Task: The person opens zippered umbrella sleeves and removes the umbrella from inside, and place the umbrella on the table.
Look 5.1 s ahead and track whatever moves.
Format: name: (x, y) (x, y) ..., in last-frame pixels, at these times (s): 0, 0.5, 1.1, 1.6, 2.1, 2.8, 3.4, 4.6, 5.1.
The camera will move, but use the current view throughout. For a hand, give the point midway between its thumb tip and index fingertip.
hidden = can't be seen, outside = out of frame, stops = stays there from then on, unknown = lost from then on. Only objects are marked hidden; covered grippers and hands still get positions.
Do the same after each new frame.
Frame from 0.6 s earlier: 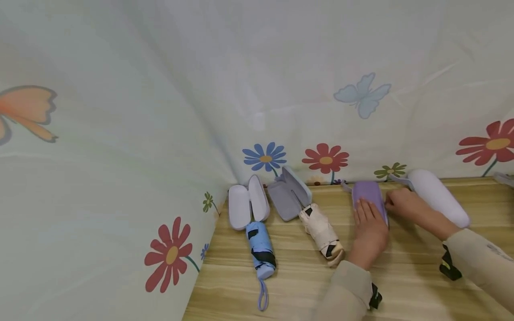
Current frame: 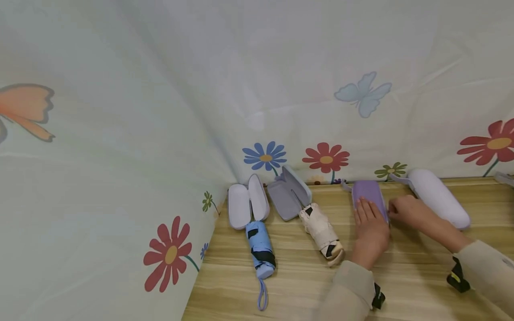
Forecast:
purple zippered umbrella case: (370, 204) (371, 204) (371, 204) (371, 204) (370, 204) (371, 204) (373, 203) (377, 213) (375, 212)
right hand: (383, 212) (384, 220) (384, 222) (385, 226) (383, 231) (394, 222) (393, 230) (405, 225) (397, 222)

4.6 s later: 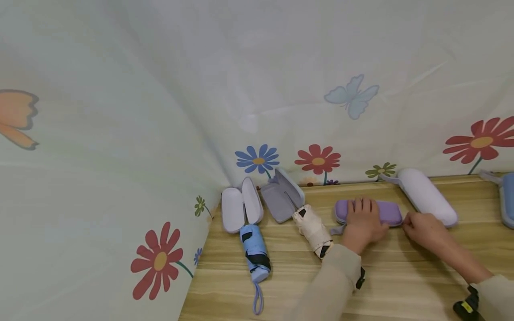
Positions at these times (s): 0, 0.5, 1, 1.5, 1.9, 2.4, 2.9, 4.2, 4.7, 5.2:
purple zippered umbrella case: (369, 212) (367, 212) (368, 211) (367, 212) (368, 211) (369, 210) (367, 210) (367, 203) stops
left hand: (373, 209) (367, 208) (364, 210) (365, 213) (366, 212) (367, 213) (365, 210) (385, 212) (378, 216) (378, 214)
right hand: (396, 223) (388, 221) (380, 222) (376, 221) (374, 230) (374, 230) (376, 223) (395, 208) (388, 216) (381, 217)

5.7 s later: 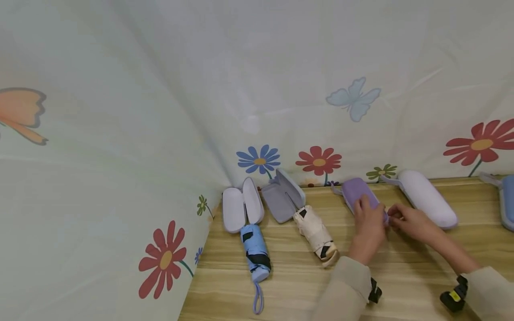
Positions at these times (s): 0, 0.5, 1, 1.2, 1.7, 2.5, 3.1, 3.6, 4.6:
purple zippered umbrella case: (365, 202) (363, 200) (357, 200) stops
left hand: (377, 213) (374, 213) (345, 200) (343, 204) unknown
right hand: (380, 216) (380, 215) (382, 207) (382, 208) (383, 210) (384, 208) (362, 194) (357, 195) (358, 197)

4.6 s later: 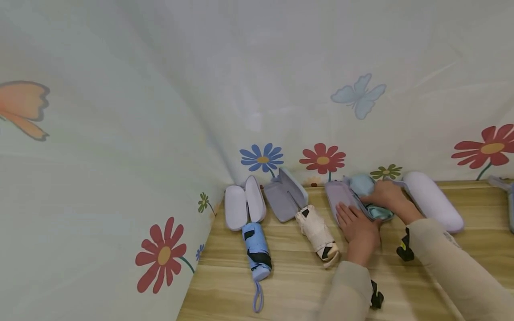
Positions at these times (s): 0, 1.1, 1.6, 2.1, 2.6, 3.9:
teal folded umbrella: (371, 197) hidden hidden (404, 251) (387, 244) (381, 240)
left hand: (357, 208) (357, 207) (355, 206) (356, 206) (353, 204) (345, 211)

